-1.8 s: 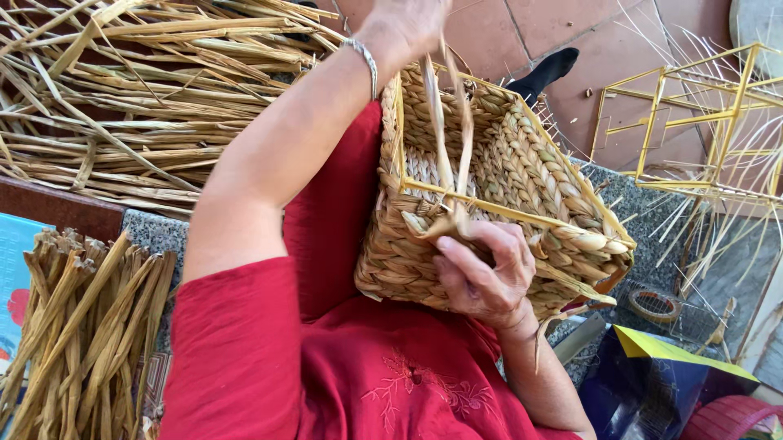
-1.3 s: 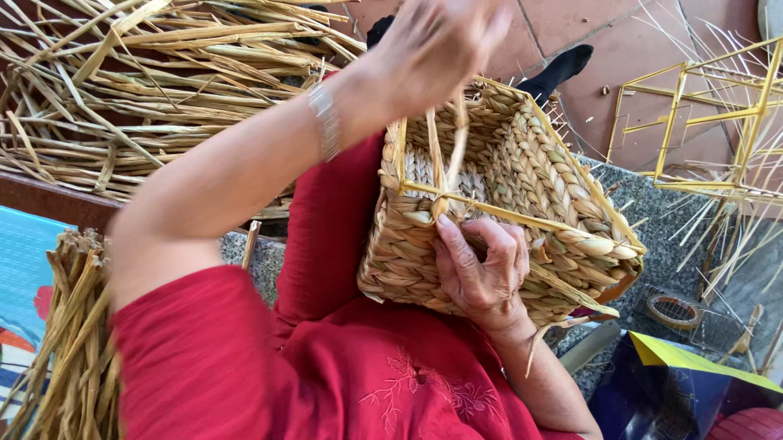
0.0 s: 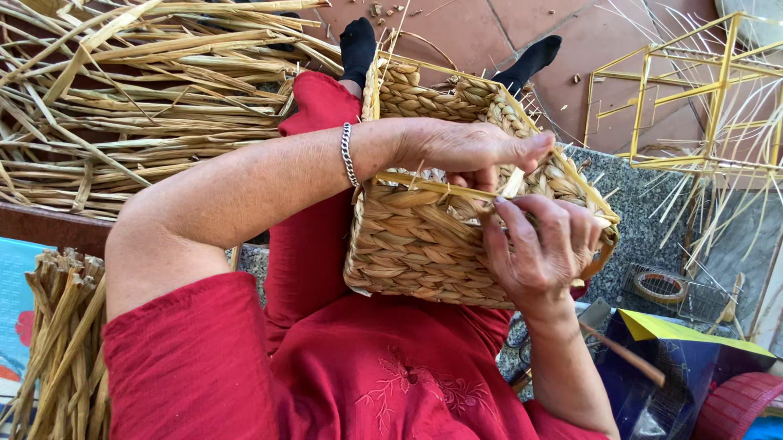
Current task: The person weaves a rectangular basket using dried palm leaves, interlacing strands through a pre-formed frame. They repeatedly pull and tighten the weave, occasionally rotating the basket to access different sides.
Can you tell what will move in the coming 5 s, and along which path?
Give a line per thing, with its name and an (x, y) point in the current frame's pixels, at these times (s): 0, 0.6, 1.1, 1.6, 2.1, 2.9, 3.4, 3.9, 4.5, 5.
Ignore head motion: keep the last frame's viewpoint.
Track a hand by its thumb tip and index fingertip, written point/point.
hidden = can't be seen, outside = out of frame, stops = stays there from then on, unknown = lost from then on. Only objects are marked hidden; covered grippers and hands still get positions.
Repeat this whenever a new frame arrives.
rectangular woven basket: (471, 196) (476, 198) (471, 204) (473, 206) (474, 224) (468, 199) (485, 203) (488, 200) (491, 196) (493, 192)
broad tan dried leaf strand: (511, 183) (491, 218) (580, 308) (649, 293) (684, 198) (241, 204) (320, 215) (355, 247) stops
pale greenish dried leaf strand: (541, 264) (541, 264) (541, 264) (541, 264) (541, 264) hidden hidden hidden (553, 231) (509, 161)
left hand: (544, 140)/(533, 176) (450, 202)/(455, 165) (431, 196)/(432, 120) (410, 216)/(409, 209) (437, 226)/(444, 179) (330, 181)/(373, 204) (327, 215)/(355, 208) (462, 119)/(464, 109) (493, 194)/(477, 195) (473, 121)/(492, 109)
right hand: (494, 212)/(500, 201) (505, 231)/(517, 232) (578, 340)/(617, 336) (701, 310)/(725, 313) (611, 228)/(650, 218) (481, 230)/(480, 204) (496, 204)/(509, 203) (506, 206)/(512, 209) (463, 227)/(474, 199) (471, 223)/(456, 206)

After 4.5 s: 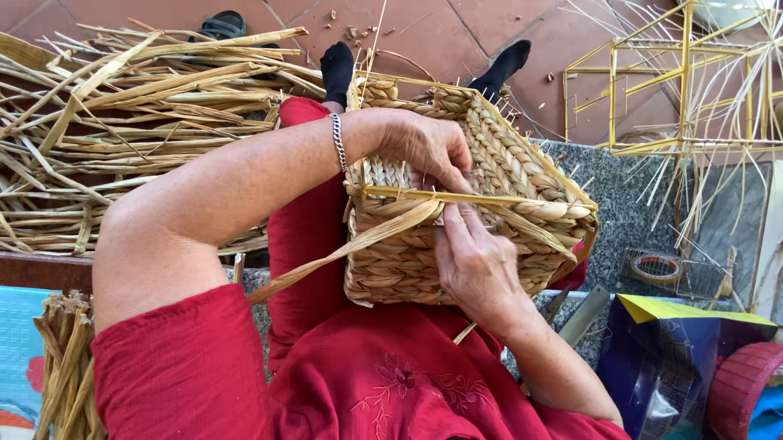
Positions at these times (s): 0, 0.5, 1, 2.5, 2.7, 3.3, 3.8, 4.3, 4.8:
rectangular woven basket: (465, 198) (465, 194) (462, 192) (464, 194) (471, 191) (478, 193) (478, 199) (482, 198) (488, 197)
pale greenish dried leaf strand: (526, 226) (478, 163) (398, 121) (325, 84) (338, 82) (345, 83) (354, 80) (349, 80) (379, 105)
left hand: (467, 196)/(454, 198) (439, 128)/(456, 115) (383, 24)/(372, 12) (384, 200)/(416, 172) (390, 215)/(419, 183) (398, 213)/(393, 191) (441, 177)/(449, 178) (452, 209)/(424, 180) (470, 231)/(468, 232)
right hand: (441, 231)/(447, 203) (447, 226)/(432, 212) (454, 206)/(434, 206) (451, 207)/(440, 181) (448, 203)/(436, 179) (457, 199)/(444, 182) (459, 199)/(440, 173) (459, 202)/(455, 183) (468, 190)/(456, 176)

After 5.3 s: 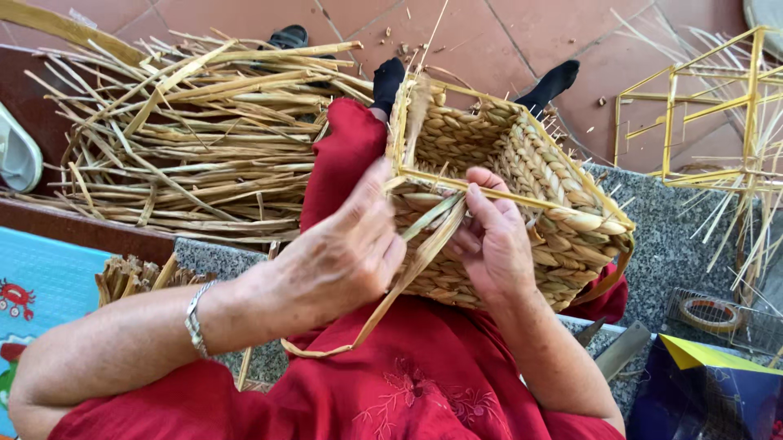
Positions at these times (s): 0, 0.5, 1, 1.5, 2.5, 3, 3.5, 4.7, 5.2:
rectangular woven basket: (499, 199) (488, 196) (476, 194) (483, 197) (466, 204) (467, 203) (457, 200) (432, 202) (434, 197)
broad tan dried leaf strand: (382, 308) (382, 308) (382, 308) (382, 308) (392, 316) (342, 265) (238, 219) (266, 189) (237, 248)
pale greenish dried leaf strand: (422, 220) (342, 192) (329, 193) (297, 216) (276, 230) (264, 238) (264, 238) (274, 265) (365, 284)
left hand: (376, 250)/(377, 229) (271, 208)/(226, 206) (242, 171)/(213, 133) (411, 251)/(430, 200) (436, 182)/(441, 166) (422, 241)/(426, 216) (362, 195)/(356, 186) (244, 196)/(215, 185) (382, 251)/(390, 218)
right hand: (476, 188)/(475, 175) (472, 183)/(466, 168) (473, 186)/(464, 168) (477, 184)/(472, 169) (469, 196)/(455, 185) (436, 179)/(440, 168) (432, 175)/(438, 181) (412, 211)/(408, 207) (408, 224)/(408, 228)

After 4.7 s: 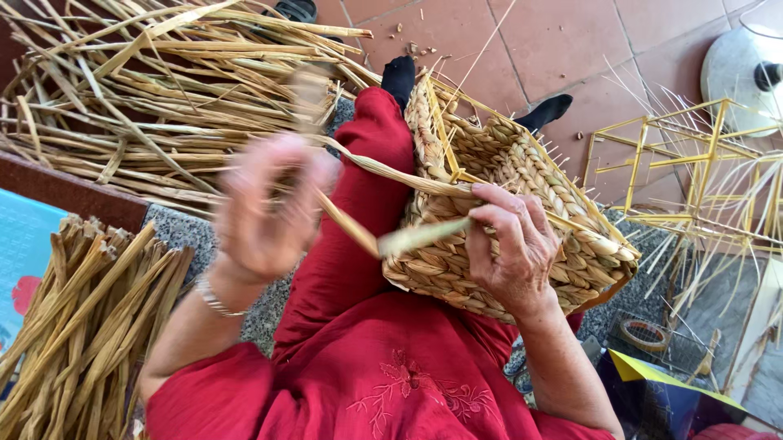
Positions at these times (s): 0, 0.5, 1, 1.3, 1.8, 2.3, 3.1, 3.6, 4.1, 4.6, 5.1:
rectangular woven basket: (499, 210) (501, 206) (491, 206) (491, 205) (494, 207) (489, 209) (489, 210) (488, 209) (484, 206) (482, 206) (477, 208)
broad tan dried leaf strand: (373, 166) (332, 223) (382, 227) stops
pale greenish dried leaf strand: (385, 244) (427, 276) (431, 259) (439, 258) (406, 159) (436, 177) (430, 167) (431, 173) (410, 166) (405, 161) (400, 171)
left hand: (330, 167)/(323, 151) (434, 247)/(455, 217) (447, 183)/(456, 191) (445, 188)/(453, 194) (348, 116)/(341, 121) (418, 175)/(420, 156) (411, 162)/(410, 154) (395, 151)/(402, 142) (370, 142)/(366, 139) (358, 142)/(342, 134) (360, 159)/(337, 156)
right hand: (472, 215)/(478, 211) (463, 227)/(469, 231) (444, 239)/(463, 239) (446, 235)/(467, 244) (484, 216)/(497, 207) (473, 218)/(481, 200) (484, 239)/(493, 230) (489, 223)/(499, 216) (481, 209)/(480, 205) (479, 207)/(480, 173) (460, 192)/(462, 173)

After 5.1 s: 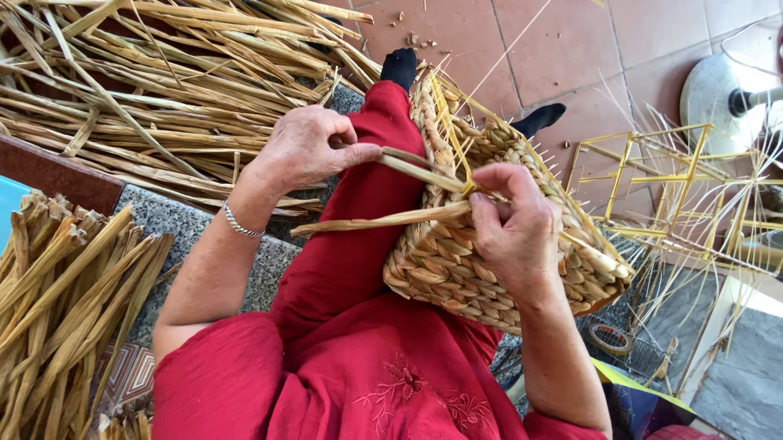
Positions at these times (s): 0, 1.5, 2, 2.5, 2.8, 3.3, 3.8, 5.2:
rectangular woven basket: (495, 214) (460, 221) (460, 217) (489, 221) (497, 217) (503, 210) (516, 214) (444, 161)
broad tan dried leaf strand: (379, 221) (379, 221) (379, 221) (379, 221) (379, 221) (454, 172) (445, 132) (444, 204)
pale greenish dried leaf strand: (416, 169) (586, 156) stops
long thin dried leaf strand: hidden hidden (39, 311) (229, 202) (221, 144) (283, 158) (252, 105) (355, 193)
left hand: (376, 154)/(350, 147) (154, 238)/(143, 236) (175, 194)/(178, 185) (456, 192)/(452, 176) (478, 194)/(476, 174) (432, 161)/(441, 146) (420, 153)/(424, 137) (457, 162)/(464, 155)
right hand: (479, 196)/(483, 177) (474, 176)/(483, 168) (470, 174)/(479, 163) (501, 188)/(493, 174) (489, 188)/(492, 176) (484, 187)/(488, 166) (495, 160)/(509, 162) (562, 206)/(570, 192)

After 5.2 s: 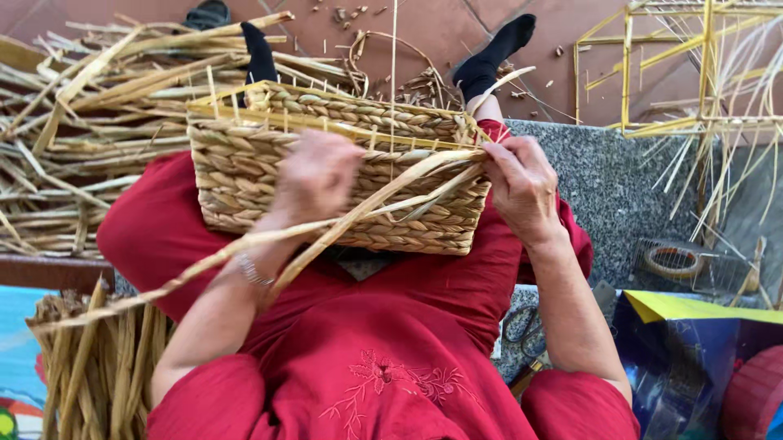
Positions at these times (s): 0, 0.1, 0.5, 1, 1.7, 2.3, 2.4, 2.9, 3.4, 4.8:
broad tan dried leaf strand: (367, 205) (368, 208) (424, 216) (348, 223) (326, 165) (274, 165) (269, 160) (295, 169) (295, 169) (279, 193)
long thin dried leaf strand: (251, 242) (271, 247) (280, 272) (276, 306) (288, 291) (292, 257) (286, 257) (244, 76) (252, 56) (225, 194)
left hand: (355, 161)/(355, 153) (405, 178)/(416, 160) (461, 166)/(473, 149) (452, 215)/(487, 189) (404, 231)/(434, 208) (372, 172)/(381, 160) (372, 160)/(377, 152) (411, 160)/(418, 161) (450, 189)/(455, 178) (399, 204)/(398, 194)
right hand: (490, 159)/(488, 142) (484, 162)/(485, 146) (488, 159)/(488, 151) (479, 164)/(480, 158) (479, 154)/(474, 151) (482, 192)/(471, 168) (472, 193)/(469, 172) (473, 176)/(475, 161) (473, 167)/(477, 154) (458, 166)/(467, 167)

